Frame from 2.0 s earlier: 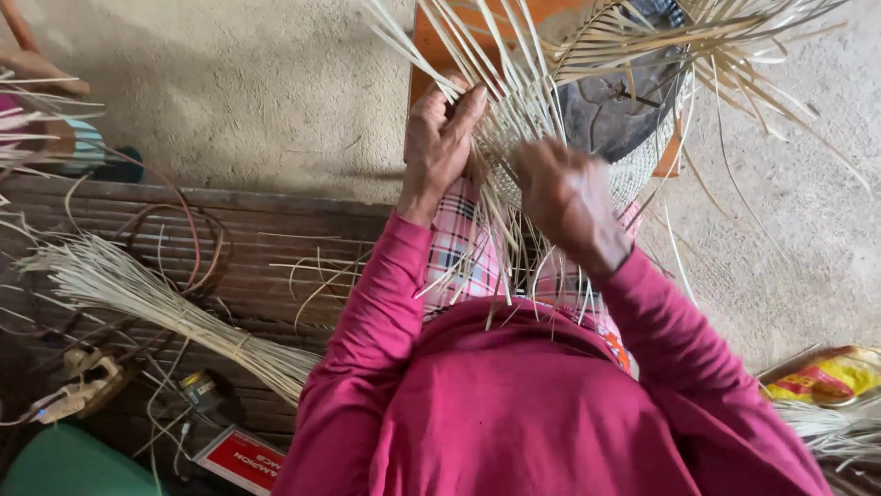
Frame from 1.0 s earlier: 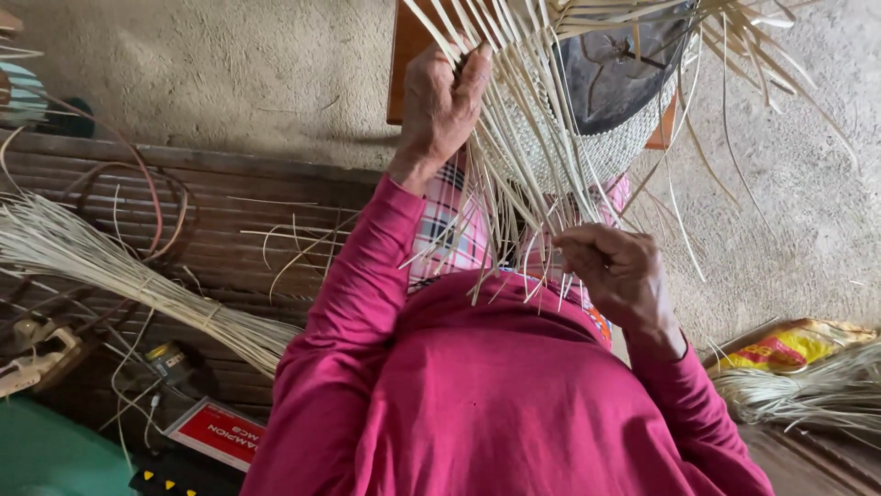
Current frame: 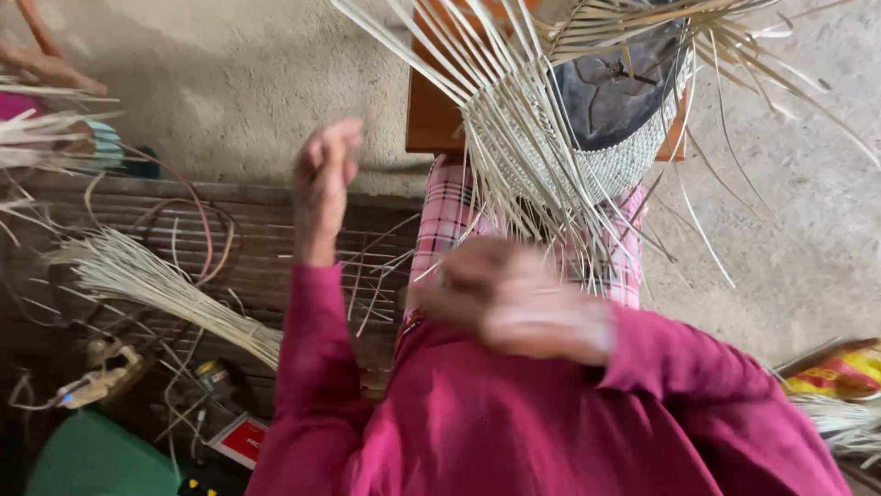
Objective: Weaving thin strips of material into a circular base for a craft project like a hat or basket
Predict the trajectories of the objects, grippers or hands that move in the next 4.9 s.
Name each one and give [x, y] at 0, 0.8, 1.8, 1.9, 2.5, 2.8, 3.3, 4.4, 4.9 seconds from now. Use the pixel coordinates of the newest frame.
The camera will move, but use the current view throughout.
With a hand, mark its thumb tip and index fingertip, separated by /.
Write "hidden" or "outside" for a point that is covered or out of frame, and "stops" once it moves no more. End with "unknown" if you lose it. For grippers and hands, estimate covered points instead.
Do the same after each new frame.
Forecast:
partly woven straw hat on a dark round form: [567, 110] [568, 99] [579, 103] [575, 108] [568, 113] [561, 115] [558, 124] [556, 121] [542, 131]
left hand: [341, 134]/[364, 128] [514, 67]/[516, 64] [536, 77]/[521, 72] [542, 76]/[506, 90] [533, 74]/[523, 72] [523, 71]/[519, 58] [538, 58]/[533, 60] [478, 133]/[473, 158] [464, 133]/[470, 149]
right hand: [444, 290]/[411, 280] [552, 113]/[548, 86] [595, 54]/[577, 70] outside/[572, 13] [555, 58]/[542, 54] [528, 48]/[527, 64] [573, 51]/[569, 47] [551, 120]/[544, 114] [540, 49]/[530, 48]

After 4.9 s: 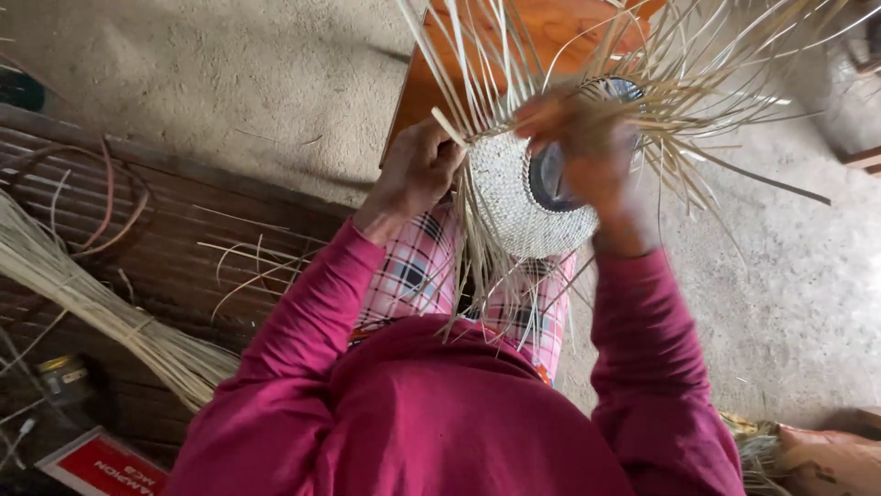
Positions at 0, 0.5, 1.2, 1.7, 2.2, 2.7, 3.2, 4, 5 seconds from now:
partly woven straw hat on a dark round form: [534, 172] [545, 176] [551, 164] [537, 170] [532, 170] [527, 174] [527, 172] [531, 173] [537, 172]
left hand: [460, 152]/[460, 168] [465, 153]/[468, 157] [462, 139]/[463, 149] [469, 139]/[470, 140] [448, 134]/[464, 116] [475, 132]/[479, 130] [462, 133]/[470, 132] [481, 130]/[481, 132] [492, 130]/[500, 123]
right hand: [550, 106]/[539, 101] [479, 150]/[486, 137] [469, 132]/[475, 135] [471, 118]/[493, 123] [468, 94]/[478, 103] [480, 125]/[489, 138] [485, 98]/[484, 110] [502, 106]/[505, 118] [493, 134]/[500, 141]

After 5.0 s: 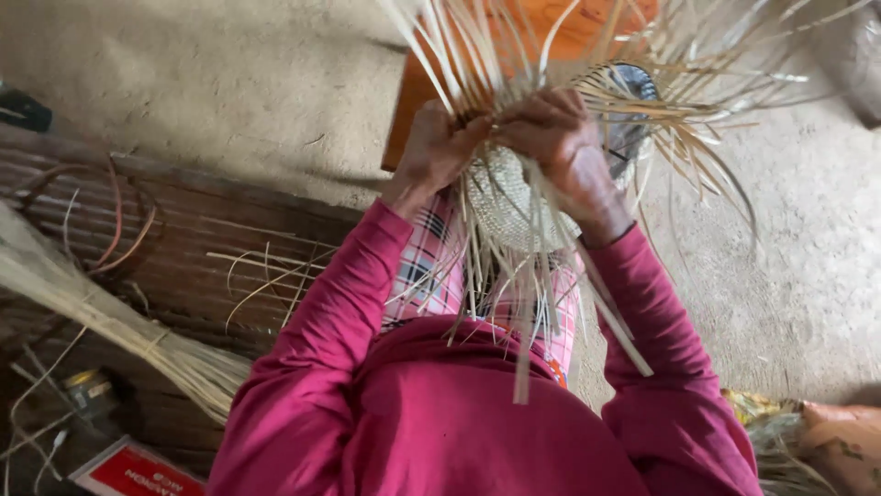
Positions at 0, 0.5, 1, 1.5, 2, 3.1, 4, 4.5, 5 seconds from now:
left hand: [489, 122]/[497, 114] [481, 110]/[487, 102] [488, 110]/[494, 101] [490, 117]/[507, 101] [498, 105]/[504, 114] [504, 110]/[508, 97] [508, 115]/[519, 101] [515, 109]/[505, 117] [515, 104]/[508, 102]
right hand: [489, 127]/[497, 133] [490, 100]/[501, 104] [499, 97]/[518, 106] [496, 72]/[509, 81] [507, 87]/[521, 69] [504, 77]/[504, 79] [515, 87]/[515, 102] [532, 103]/[535, 119] [531, 79]/[546, 93]

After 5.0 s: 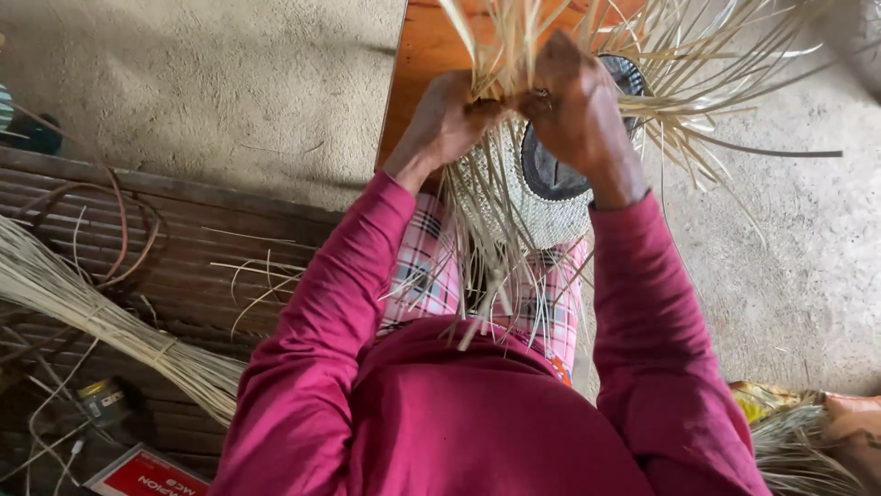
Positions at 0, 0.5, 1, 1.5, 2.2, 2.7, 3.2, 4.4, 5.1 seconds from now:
partly woven straw hat on a dark round form: [526, 157] [525, 157] [526, 158] [524, 156] [528, 157] [539, 145] [543, 149] stops
left hand: [505, 106]/[497, 105] [514, 113]/[512, 108] [514, 114]/[511, 104] [509, 117]/[505, 100] [519, 115]/[521, 99] [523, 108]/[516, 103] [527, 113]/[525, 105] [511, 89]/[494, 105] [502, 118]/[496, 117]
right hand: [518, 82]/[534, 95] [522, 76]/[529, 93] [515, 84]/[518, 88] [544, 96]/[544, 108] [532, 85]/[540, 85] [540, 157]/[536, 163] [564, 121]/[562, 140] [497, 196]/[481, 202] [498, 179]/[531, 162]

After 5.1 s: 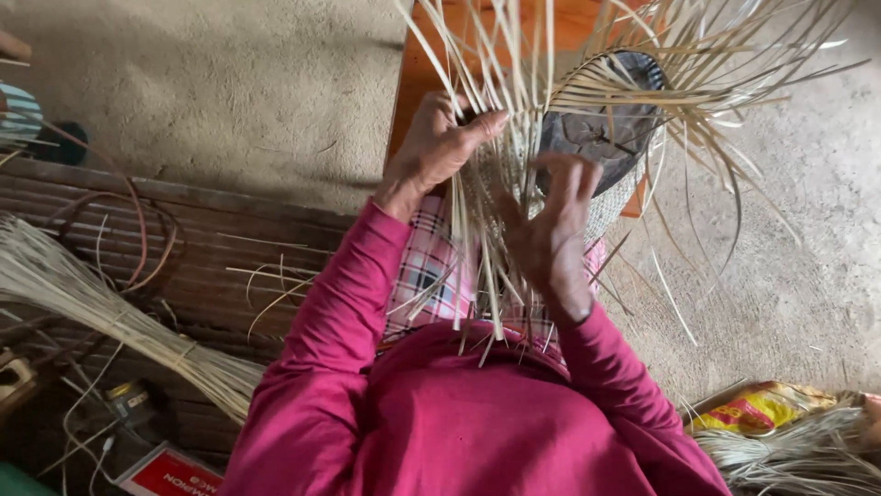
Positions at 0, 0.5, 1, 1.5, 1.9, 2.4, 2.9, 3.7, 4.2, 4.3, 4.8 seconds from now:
left hand: [497, 119]/[493, 118] [445, 106]/[514, 93] [450, 118]/[473, 99] [499, 116]/[490, 116] [444, 106]/[489, 114] [471, 133]/[458, 134] [494, 123]/[494, 120] [455, 114]/[428, 144] [500, 136]/[458, 160] [527, 140]/[493, 120] [526, 96]/[484, 99]
right hand: [492, 183]/[526, 165] [514, 135]/[541, 103] [505, 152]/[523, 130] [518, 163]/[515, 149] [483, 172]/[498, 138] [488, 157]/[496, 141] [475, 193]/[472, 184] [474, 229]/[465, 219] [503, 220]/[496, 209] [535, 193]/[530, 187] [555, 100]/[552, 93]

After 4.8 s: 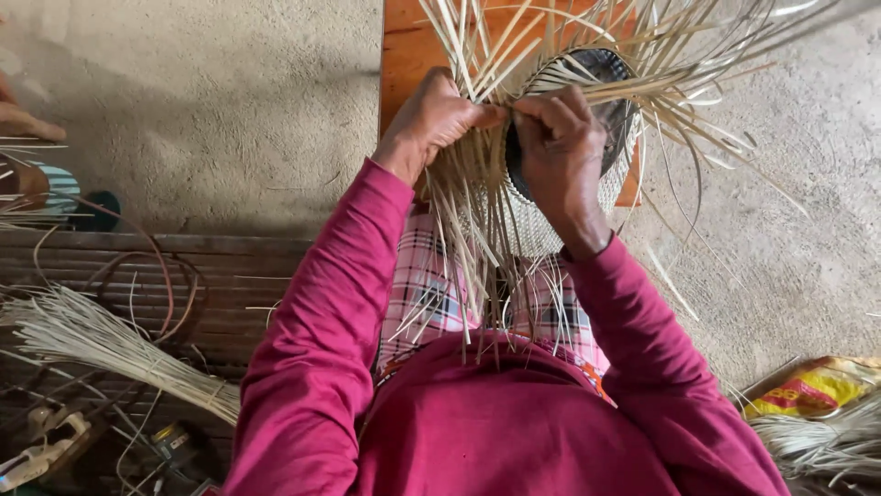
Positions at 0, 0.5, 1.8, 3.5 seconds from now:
partly woven straw hat on a dark round form: [526, 152] [523, 156] [513, 158] [505, 169]
left hand: [500, 109]/[459, 119] [503, 114]/[498, 94] [431, 181]/[424, 199] [428, 158]/[432, 134]
right hand: [522, 112]/[516, 106] [507, 98]/[499, 104] [470, 175]/[442, 183] [422, 146]/[437, 141]

